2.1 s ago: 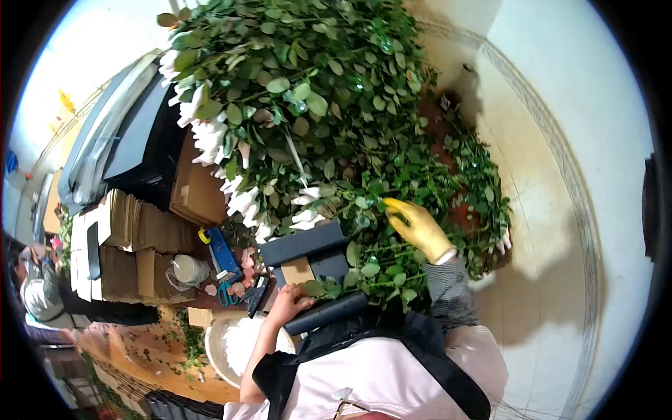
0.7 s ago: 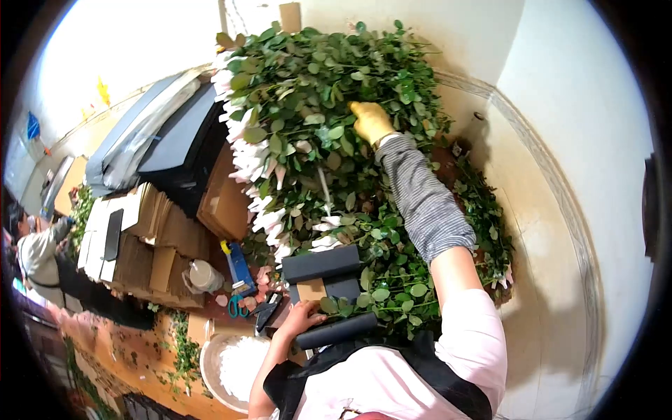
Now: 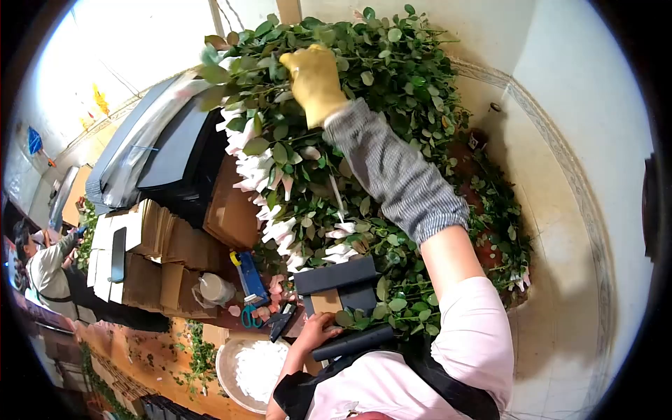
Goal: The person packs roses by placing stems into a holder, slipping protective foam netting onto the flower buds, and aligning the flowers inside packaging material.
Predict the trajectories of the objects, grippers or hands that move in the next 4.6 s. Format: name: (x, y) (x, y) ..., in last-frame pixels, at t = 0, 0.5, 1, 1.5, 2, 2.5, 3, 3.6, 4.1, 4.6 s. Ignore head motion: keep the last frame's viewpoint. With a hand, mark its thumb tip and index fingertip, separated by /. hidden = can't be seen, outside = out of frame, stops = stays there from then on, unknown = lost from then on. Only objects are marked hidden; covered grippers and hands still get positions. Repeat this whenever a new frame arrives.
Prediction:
leafy rose stem with netted bud: (289, 67) (407, 183) (374, 295) (389, 300) (388, 316) (397, 317) (393, 308) hidden hidden hidden
left hand: (340, 330)/(333, 316) (339, 329)/(333, 316) (336, 329)/(332, 315) (333, 331)/(326, 316) (326, 319)/(329, 316) (325, 338)/(328, 319) (324, 332)/(328, 312) (329, 333)/(332, 321) stops
right hand: (297, 76)/(292, 71) (416, 172)/(413, 161) (387, 290)/(380, 289) (399, 300)/(398, 301) (396, 321)/(391, 319) (408, 312)/(405, 308) (405, 317)/(402, 299) (370, 120)/(366, 98) (373, 118)/(372, 113) (329, 50)/(323, 28)

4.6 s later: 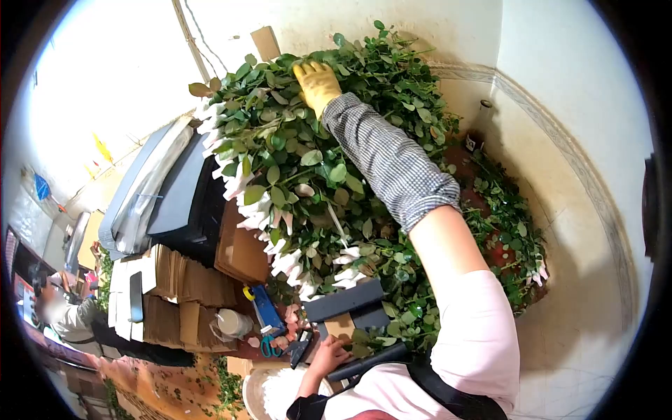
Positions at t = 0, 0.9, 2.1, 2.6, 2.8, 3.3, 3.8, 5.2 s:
small bunch of leafy roses with netted buds: (299, 82) (370, 241) (414, 322) (398, 317) (398, 317) (398, 317) (398, 317) hidden
left hand: (349, 355)/(347, 343) (347, 352)/(346, 341) (344, 352)/(346, 331) (352, 359)/(353, 341) outside outside (318, 385)/(320, 383) (349, 348)/(341, 330)
right hand: (306, 83)/(296, 61) (416, 244)/(402, 238) (420, 318)/(415, 309) (416, 310)/(414, 297) (412, 316)/(408, 304) (408, 279)/(401, 263) (330, 147)/(327, 128) (357, 146)/(353, 142)

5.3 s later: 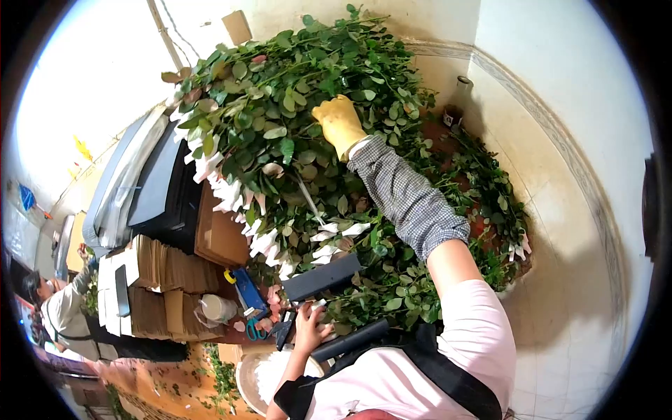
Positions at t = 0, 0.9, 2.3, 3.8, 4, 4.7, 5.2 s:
long leafy rose stem: (304, 115) (316, 220) (354, 289) (359, 286) (365, 283) (367, 278) (358, 286)
white foam bud nets: hidden hidden (310, 321) (286, 330) (291, 318) (298, 313) (245, 376)
left hand: (332, 327)/(322, 307) (332, 326)/(321, 305) (324, 337)/(319, 341) (297, 320)/(296, 323) (306, 304)/(303, 305) (313, 304)/(311, 307) (250, 372)/(248, 376)
right hand: (325, 121)/(324, 123) (375, 214)/(366, 211) (338, 331)/(342, 324) (337, 302)/(337, 298) (341, 298)/(343, 297) (336, 294)/(340, 293) (331, 313)/(320, 302)

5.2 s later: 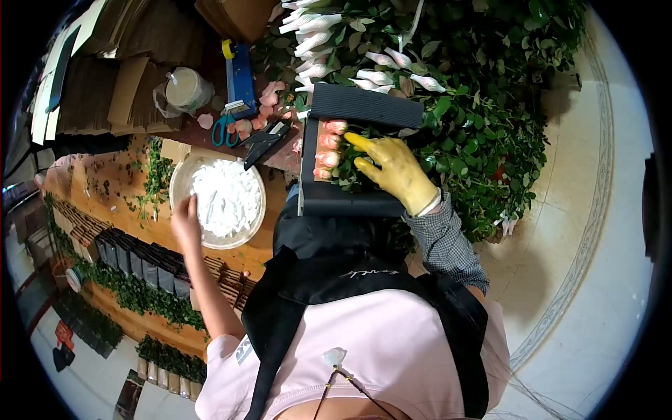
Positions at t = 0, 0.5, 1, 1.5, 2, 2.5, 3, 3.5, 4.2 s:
left hand: (200, 195)/(195, 199) (350, 200)/(333, 190) (350, 194)/(337, 170) (348, 185)/(338, 158) (337, 176)/(330, 152) (330, 145)/(316, 127) (322, 144)/(316, 132) (320, 141)/(314, 128) (217, 133)/(227, 129)
right hand: (357, 161)/(352, 139) (328, 168)/(329, 167) (341, 151)/(346, 144) (342, 150)/(346, 144) (341, 148)/(343, 140) (339, 148)/(346, 143) (342, 143)/(342, 128) (379, 227)/(378, 216) (350, 165)/(343, 129)

